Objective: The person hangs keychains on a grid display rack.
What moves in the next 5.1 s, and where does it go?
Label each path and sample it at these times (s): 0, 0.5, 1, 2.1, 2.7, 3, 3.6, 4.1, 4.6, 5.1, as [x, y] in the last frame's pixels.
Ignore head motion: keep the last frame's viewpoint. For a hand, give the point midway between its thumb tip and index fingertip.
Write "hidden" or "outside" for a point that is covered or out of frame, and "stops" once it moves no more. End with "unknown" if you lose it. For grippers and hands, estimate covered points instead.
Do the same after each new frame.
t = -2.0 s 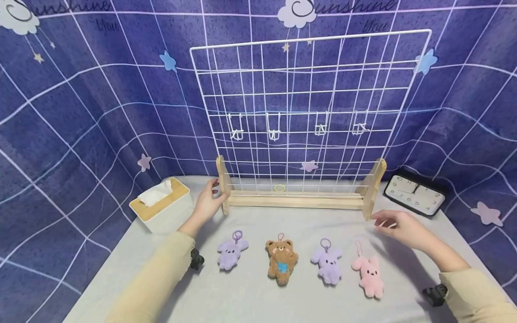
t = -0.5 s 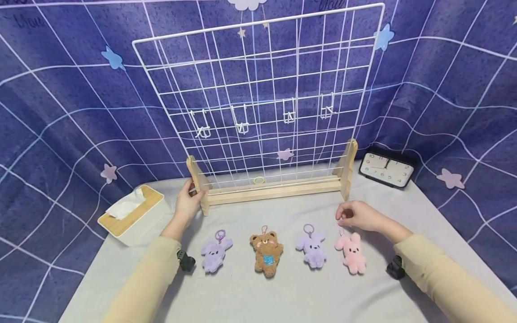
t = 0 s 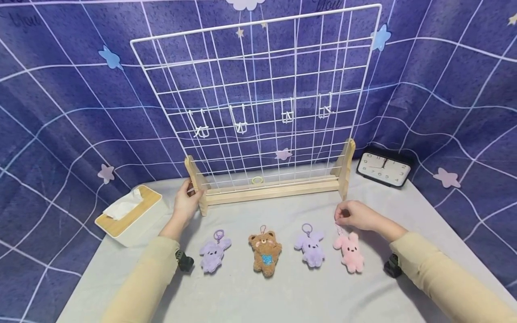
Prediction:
pink plush bunny keychain: [351, 251] [351, 251] [351, 251] [348, 237] [332, 209] [334, 207] [333, 187] [332, 169] [333, 151] [329, 142]
right hand: [332, 221] [334, 221] [334, 221] [332, 204] [328, 186] [328, 180] [328, 153] [328, 132] [331, 112] [326, 106]

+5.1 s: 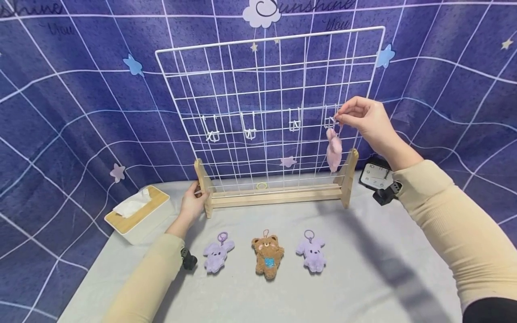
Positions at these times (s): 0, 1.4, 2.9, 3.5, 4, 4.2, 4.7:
right hand: [332, 116] [332, 120] [341, 135] [339, 158] [334, 180] [328, 193] [317, 214]

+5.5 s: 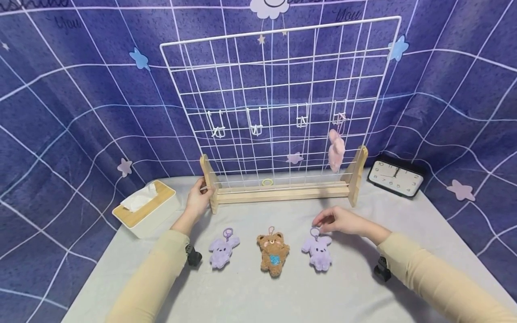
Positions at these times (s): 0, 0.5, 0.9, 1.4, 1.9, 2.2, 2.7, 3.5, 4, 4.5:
purple plush bunny keychain: [318, 252] [318, 252] [318, 252] [318, 252] [318, 253] [318, 253] [318, 250] [316, 230] [309, 220] [310, 209]
right hand: [312, 229] [310, 232] [311, 232] [312, 231] [314, 230] [313, 227] [313, 222] [311, 207] [307, 200] [306, 192]

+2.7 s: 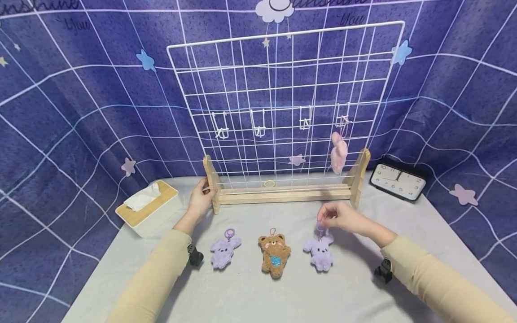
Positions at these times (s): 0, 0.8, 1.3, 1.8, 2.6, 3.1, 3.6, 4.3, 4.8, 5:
purple plush bunny keychain: [320, 252] [318, 231] [311, 221] [312, 211] [313, 198] [312, 192] [309, 181] [310, 166] [306, 153] [305, 153]
right hand: [315, 224] [313, 209] [309, 201] [308, 194] [307, 175] [307, 168] [307, 153] [305, 135] [302, 123] [301, 122]

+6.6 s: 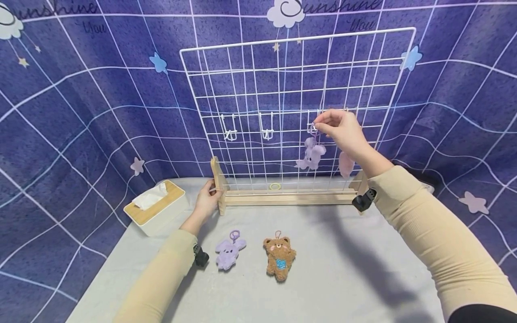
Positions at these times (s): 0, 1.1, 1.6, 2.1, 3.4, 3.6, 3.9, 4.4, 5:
right hand: [309, 124] [310, 127] [308, 143] [294, 178] [275, 229] stops

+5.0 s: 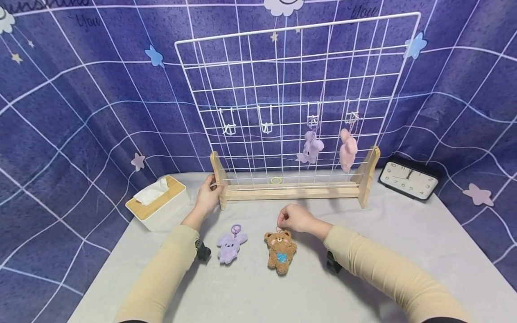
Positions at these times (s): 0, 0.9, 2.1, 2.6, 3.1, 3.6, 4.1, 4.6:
brown plush bear keychain: [280, 251] [280, 251] [282, 231] [276, 209] [276, 200] [272, 191] [269, 180] [268, 165]
right hand: [275, 226] [277, 222] [268, 200] [267, 186] [265, 175] [262, 162] [259, 147] [259, 131]

